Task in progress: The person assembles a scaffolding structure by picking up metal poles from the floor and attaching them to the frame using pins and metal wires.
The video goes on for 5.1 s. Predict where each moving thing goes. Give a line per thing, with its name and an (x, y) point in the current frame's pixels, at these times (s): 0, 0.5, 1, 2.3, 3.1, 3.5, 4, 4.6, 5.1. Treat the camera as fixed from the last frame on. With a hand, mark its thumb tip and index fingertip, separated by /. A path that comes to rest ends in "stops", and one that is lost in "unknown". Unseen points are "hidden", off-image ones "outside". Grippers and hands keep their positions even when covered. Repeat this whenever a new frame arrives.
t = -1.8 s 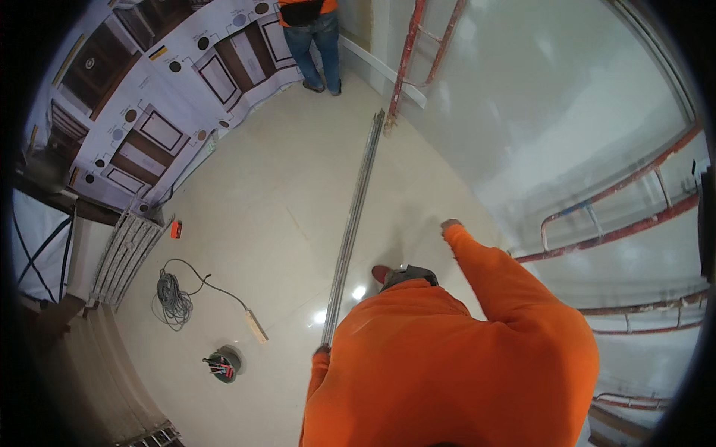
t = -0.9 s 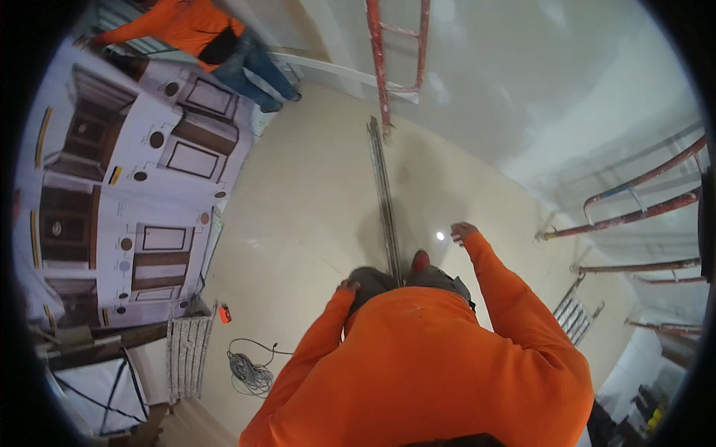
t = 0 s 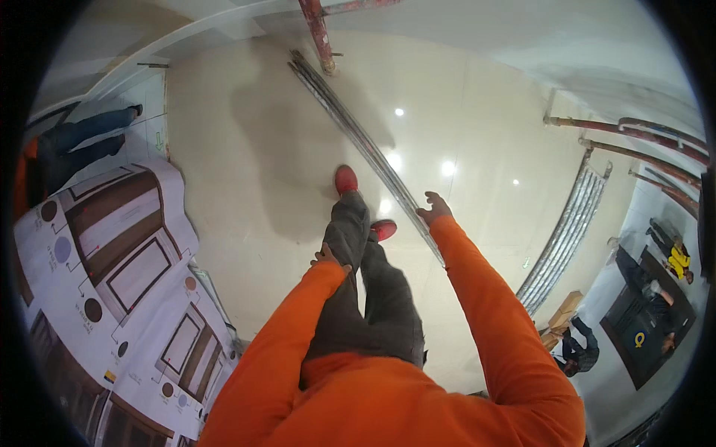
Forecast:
grey metal scaffold cross brace: (392, 181) (385, 173) (378, 197) (532, 363) (575, 331) (572, 322) (592, 324) (608, 337) (626, 309)
left hand: (349, 270)/(321, 246) (328, 273)/(313, 253) (329, 268)/(317, 249) unknown
right hand: (417, 211)/(428, 194) (388, 177)/(394, 160) (383, 198)/(383, 190) (537, 399)/(543, 396) (588, 343)/(590, 345) (606, 328)/(613, 317) (636, 326)/(636, 325) (642, 336)/(642, 335) (645, 332)/(647, 324)

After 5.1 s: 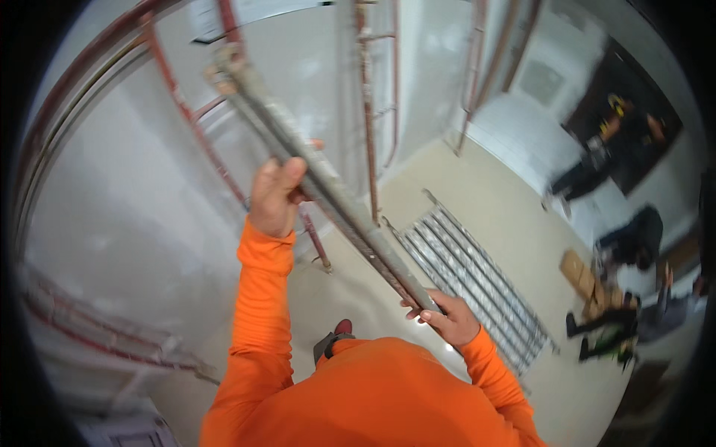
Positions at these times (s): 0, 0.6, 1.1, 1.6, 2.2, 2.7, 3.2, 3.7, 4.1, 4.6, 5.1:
grey metal scaffold cross brace: (431, 310) (493, 375) (469, 376) (432, 326) (405, 301) (407, 304) (438, 323) (438, 314) (488, 221) (398, 198) (336, 150)
left hand: (292, 160)/(312, 148) (263, 221)/(269, 222) (314, 284)/(313, 285) (338, 292)/(337, 291) (338, 287)/(337, 286) (342, 284)/(339, 285) (323, 275)/(323, 276) (321, 275)/(324, 276) (320, 282)/(324, 282) (219, 65)/(221, 61) (206, 55)/(222, 41)
right hand: (422, 311)/(416, 299) (504, 256)/(503, 254) (548, 305)/(541, 316) (521, 296)/(523, 301) (500, 249)/(499, 271) (507, 244)/(503, 268) (509, 233)/(507, 259) (506, 271)/(509, 277) (470, 283)/(471, 287) (418, 240)/(418, 242) (344, 172)/(362, 191)

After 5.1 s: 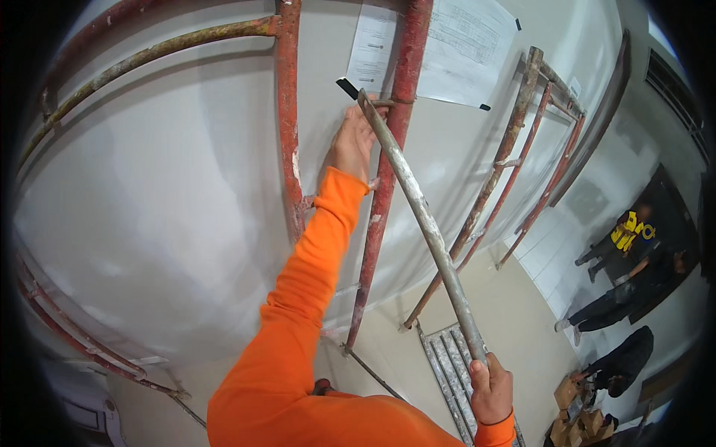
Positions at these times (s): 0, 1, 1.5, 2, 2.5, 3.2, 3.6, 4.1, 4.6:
grey metal scaffold cross brace: (468, 324) (453, 325) (452, 314) (465, 312) (451, 338) (447, 334) (455, 338) (465, 331) (467, 320)
thin metal tie wire: (403, 102) (403, 102) (403, 102) (403, 102) (403, 102) (417, 113) (426, 109) (430, 120) (430, 112)
left hand: (347, 109)/(373, 98) (360, 105)/(381, 97) (367, 107)/(381, 102) (414, 110)/(413, 113) (395, 87)/(409, 98) (398, 97)/(409, 105) (404, 103)/(409, 108) (401, 106)/(415, 110) (398, 114)/(412, 113)
right hand: (475, 361)/(477, 374) (458, 360)/(463, 375) (461, 363)/(461, 380) (466, 363)/(471, 381) (454, 127)/(460, 105) (431, 112)/(411, 116) (440, 111)/(447, 110) (438, 139)/(438, 141) (433, 92)/(436, 103)

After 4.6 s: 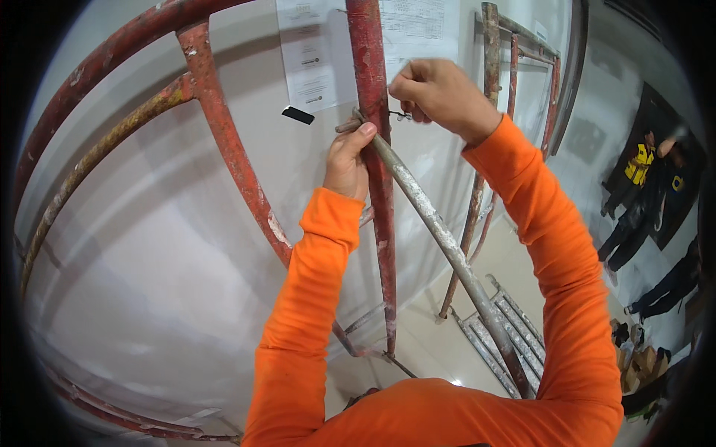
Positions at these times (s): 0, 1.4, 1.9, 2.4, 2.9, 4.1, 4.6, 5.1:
grey metal scaffold cross brace: (494, 326) (531, 282) (540, 305) (534, 320) (534, 328) (537, 303) (552, 308) (546, 314)
thin metal tie wire: (396, 113) (410, 102) (410, 103) (375, 115) (403, 100) (410, 116) (410, 119) (405, 119)
left hand: (364, 125)/(380, 117) (378, 118)/(390, 115) (372, 116)/(386, 112) (351, 115)/(385, 116) (360, 108)/(388, 113) (388, 105)/(396, 118) (390, 110)/(396, 117) (393, 110)/(402, 119)
right hand: (392, 90)/(401, 100) (432, 90)/(426, 77) (415, 127)/(426, 116) (383, 112)/(394, 113) (420, 93)/(418, 93) (418, 141)/(422, 144) (424, 116)/(420, 108) (412, 127)/(411, 115)

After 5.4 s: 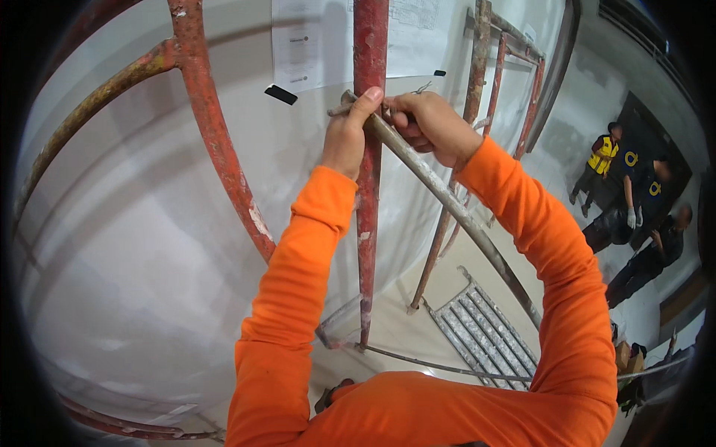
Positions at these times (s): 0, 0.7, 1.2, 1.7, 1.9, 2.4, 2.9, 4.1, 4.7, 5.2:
grey metal scaffold cross brace: (526, 304) (533, 311) (536, 313) (535, 312) (538, 316) (540, 319) (531, 312) (532, 310) (528, 298) (561, 373)
thin metal tie wire: (388, 107) (386, 107) (393, 102) (394, 111) (397, 111) (404, 110) (394, 102) (398, 98) (438, 132) (438, 132)
left hand: (371, 90)/(382, 101) (371, 93)/(379, 102) (365, 87)/(381, 107) (364, 90)/(387, 110) (378, 93)/(390, 109) (381, 93)/(389, 115) (371, 90)/(382, 114) (373, 93)/(384, 107) (357, 88)/(373, 100) (403, 98)/(405, 89)
right hand: (390, 96)/(393, 122) (399, 113)/(404, 103) (424, 80)/(426, 76) (399, 123)/(412, 117) (392, 113)/(410, 113) (426, 115)/(415, 91) (409, 88)/(414, 71) (408, 95)/(419, 91) (458, 246)/(440, 215) (521, 323)/(529, 329)

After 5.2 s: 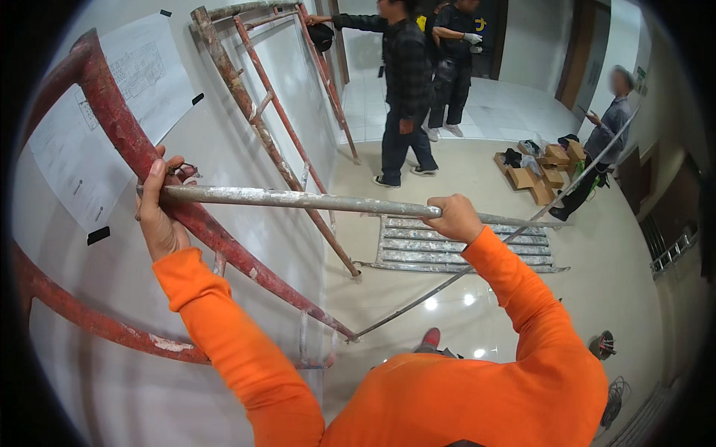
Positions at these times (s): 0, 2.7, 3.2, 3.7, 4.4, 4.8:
grey metal scaffold cross brace: (498, 220) (569, 301) (563, 299) stops
right hand: (420, 218)/(432, 216) (534, 298)/(544, 273) (538, 359)/(540, 341) (552, 423)/(550, 420) (535, 432)/(532, 427) (503, 429)/(497, 425)

